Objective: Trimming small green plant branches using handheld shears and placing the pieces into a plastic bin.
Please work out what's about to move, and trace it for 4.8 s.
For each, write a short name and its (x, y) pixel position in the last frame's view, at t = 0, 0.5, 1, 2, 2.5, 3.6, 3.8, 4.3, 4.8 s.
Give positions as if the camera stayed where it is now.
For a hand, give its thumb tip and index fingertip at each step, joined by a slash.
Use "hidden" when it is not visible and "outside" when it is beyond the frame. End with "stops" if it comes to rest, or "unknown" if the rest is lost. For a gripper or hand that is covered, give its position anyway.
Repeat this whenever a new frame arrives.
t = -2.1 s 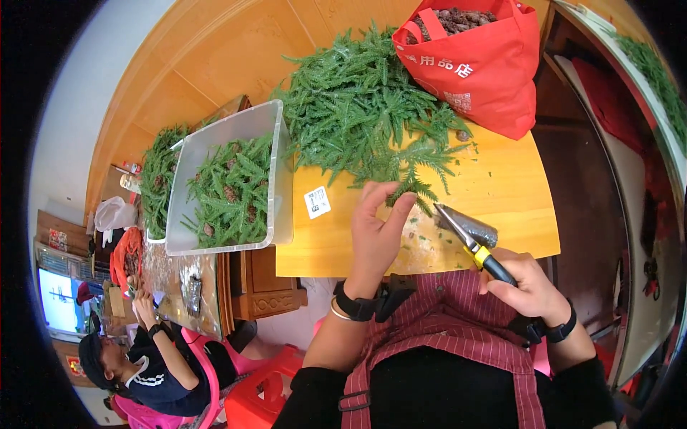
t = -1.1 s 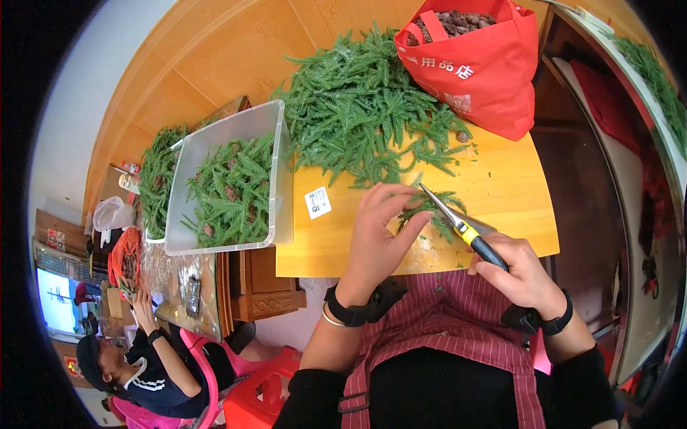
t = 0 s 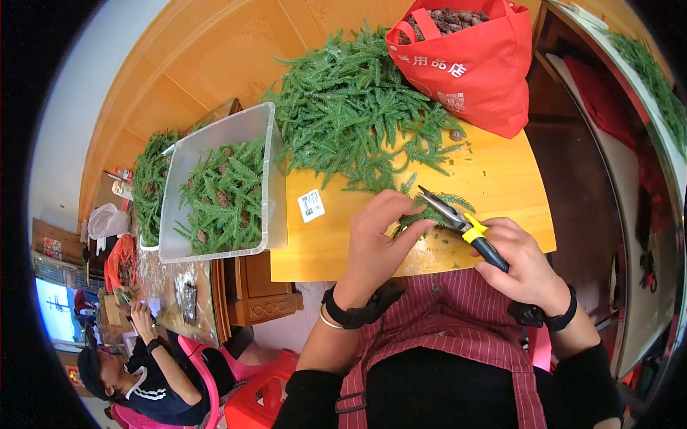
yellow and black needle-nose pliers: (467, 226) (462, 223) (460, 228) (464, 235) (460, 232) (446, 201) (453, 190) (442, 199) (448, 199)
green fir sprig: (433, 211) (439, 221) (441, 211) (445, 215) (441, 216) (420, 224) (417, 216) (435, 232) (445, 233)
left hand: (428, 225)/(416, 211) (429, 238)/(425, 220) (426, 248)/(419, 232) (436, 258)/(418, 246) (432, 256)/(425, 246) (415, 244)/(406, 234) (416, 246)/(406, 234) (429, 253)/(424, 238) (436, 251)/(431, 235)
right hand: (485, 268)/(485, 258) (482, 259)/(486, 243) (476, 260)/(487, 243) (486, 250)/(481, 235) (487, 259)/(483, 235) (461, 243)/(468, 236) (467, 231)/(473, 227) (453, 240)/(448, 224) (455, 240)/(459, 228)

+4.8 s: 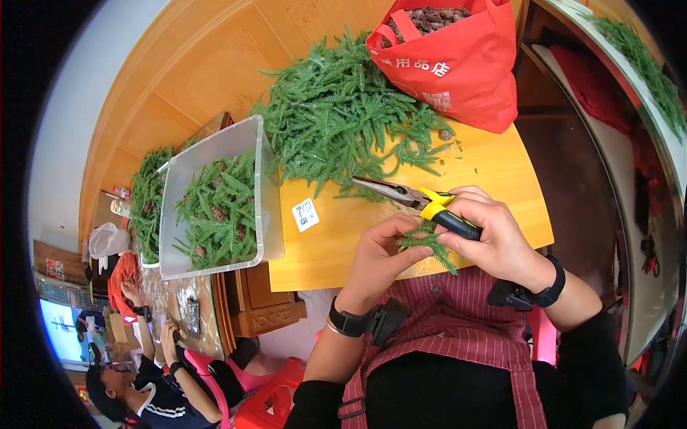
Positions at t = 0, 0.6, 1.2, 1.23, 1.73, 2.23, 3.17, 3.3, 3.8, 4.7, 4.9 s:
yellow and black needle-nose pliers: (427, 203) (488, 193) (483, 196) (482, 196) (504, 196) stops
green fir sprig: (425, 238) (387, 217) (325, 210) (341, 216) stops
small brown pine cone: (445, 134) (445, 134) (445, 134) (445, 134) (448, 138) (477, 145) (440, 198) (441, 199) (443, 197) (440, 187) (440, 189)
thin piece of wire: hidden hidden hidden hidden (418, 221) (405, 218) (423, 204) (425, 204) (427, 202) (425, 187) (427, 187)
left hand: (428, 253)/(422, 237) (378, 234)/(378, 218) (382, 221)/(375, 205) (389, 222)/(383, 207) (411, 226)/(409, 222) (385, 221)/(382, 221) (414, 211)/(407, 209) (413, 210)/(407, 207) (417, 203)/(412, 204) (423, 189)/(435, 170) (420, 187)/(436, 170)
right hand: (446, 241)/(449, 228) (503, 218)/(507, 206) (494, 198)/(492, 187) (490, 189)/(487, 179) (455, 152)/(448, 139) (482, 159)/(475, 147) (452, 203)/(433, 183) (453, 205)/(433, 184) (464, 192)/(445, 181) (457, 195)/(456, 189) (456, 201)/(455, 191)

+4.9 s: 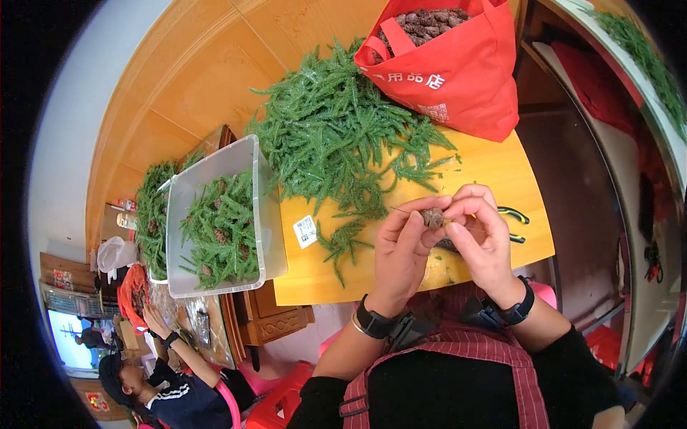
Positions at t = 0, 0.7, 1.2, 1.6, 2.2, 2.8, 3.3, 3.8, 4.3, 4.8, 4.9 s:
small brown pine cone: (433, 219) (434, 223) (434, 224) (433, 227) (432, 234) (446, 272) (443, 260) (443, 263) (442, 266) (436, 260) (433, 259)
thin piece of wire: (421, 214) (420, 217) (418, 218) (417, 220) (416, 231) (465, 276) (448, 260) (449, 259) (442, 248) (437, 244) (434, 240)
left hand: (413, 215)/(430, 196) (410, 216)/(430, 204) (415, 224)/(434, 208) (419, 222)/(438, 211) (422, 234)/(438, 217) (442, 259)/(458, 260) (439, 258)/(453, 249) (440, 262)/(458, 251) (437, 262)/(455, 252) (432, 257)/(447, 249) (429, 253)/(446, 247)
right hand: (450, 228)/(450, 217) (454, 220)/(454, 214) (453, 223)/(457, 219) (452, 228)/(458, 224) (449, 238)/(456, 234) (454, 299)/(426, 250) (451, 282)/(437, 234) (461, 285)/(441, 239) (452, 231)/(449, 229) (457, 235)/(445, 220) (459, 256)/(441, 230)

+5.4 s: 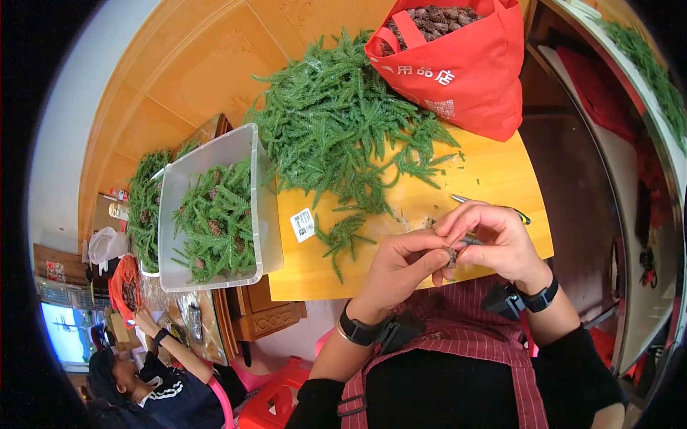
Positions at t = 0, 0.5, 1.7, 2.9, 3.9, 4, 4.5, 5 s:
yellow and black needle-nose pliers: (478, 204) (478, 204) (478, 204) (486, 210) (475, 226) (474, 226) (473, 227) (473, 221)
small brown pine cone: (450, 256) (448, 256) (446, 241) (387, 219) (402, 236) (401, 236) (400, 236) (400, 222)
thin piece of wire: (455, 248) (452, 247) (449, 230) hidden (425, 214) (425, 214) (427, 214) (424, 203)
left hand: (443, 252)/(456, 250) (443, 247)/(454, 240) (442, 244)/(446, 224) (371, 218)/(378, 199) (383, 223)/(403, 212) (383, 224)/(402, 212) (386, 226)/(400, 215) (398, 225)/(396, 213)
right hand: (459, 262)/(456, 243) (452, 257)/(461, 246) (453, 233)/(458, 227) (505, 227)/(507, 201) (489, 251)/(505, 238) (487, 250)/(501, 238) (488, 248)/(500, 236) (493, 239)/(505, 233)

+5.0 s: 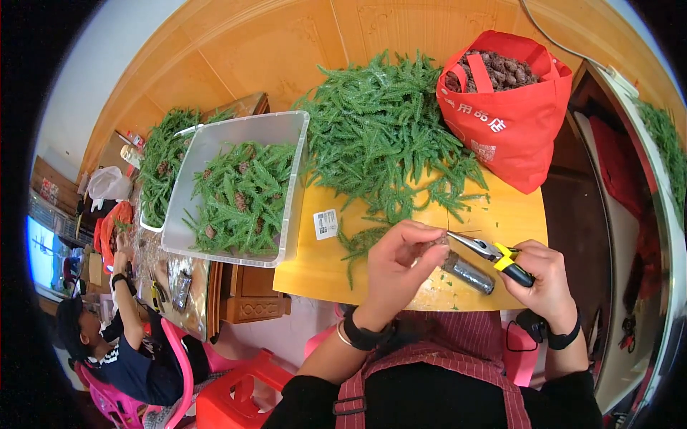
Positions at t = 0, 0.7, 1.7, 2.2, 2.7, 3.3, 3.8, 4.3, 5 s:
yellow and black needle-nose pliers: (499, 256) (502, 255) (503, 245) (500, 234) stops
green fir sprig: (362, 242) (362, 242) (362, 242) (362, 242) (372, 240) (418, 238) (433, 238) (445, 243) (444, 242)
small brown pine cone: (438, 243) (439, 240) (437, 235) (468, 266) (464, 260) (463, 265) (466, 264) (471, 262) (457, 265)
thin piece of wire: (459, 232) (466, 229) (461, 226) hidden hidden hidden hidden hidden (486, 280)
left hand: (436, 246)/(437, 234) (442, 248)/(436, 230) (445, 247)/(433, 226) (465, 279)/(463, 258) (380, 250)/(364, 235) (409, 258)/(405, 224) (434, 259)/(423, 228) (440, 258)/(436, 235) (440, 261)/(429, 229)
right hand: (507, 276)/(519, 274) (507, 274)/(522, 274) (509, 261)/(516, 261) (480, 274)/(474, 246) (475, 256)/(466, 249) (470, 261)/(456, 256) (486, 261)/(473, 256) (479, 265)/(469, 257) (477, 284)/(468, 278)

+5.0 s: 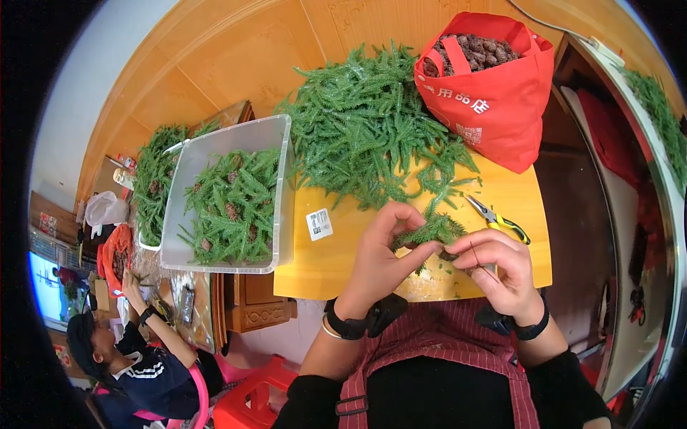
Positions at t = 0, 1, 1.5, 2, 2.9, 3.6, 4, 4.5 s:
green fir sprig: (434, 231) (439, 232) (440, 231) (446, 239) (446, 232) (442, 227) (442, 228) (438, 231)
small brown pine cone: (449, 253) (459, 249) (464, 250) (485, 257) hidden hidden hidden (469, 260)
left hand: (433, 250)/(417, 219) (426, 240)/(418, 215) (435, 242)/(415, 221) (436, 245)/(432, 229) (432, 240)/(429, 225) (419, 226)/(416, 216) (416, 222)/(413, 211) (430, 230)/(424, 221)
right hand: (472, 271)/(461, 265) (462, 250)/(455, 247) (469, 242)/(456, 239) (469, 254)/(459, 250) (465, 260)/(458, 247) (482, 248)/(474, 253) (509, 239)/(505, 242) (450, 260)/(451, 248)

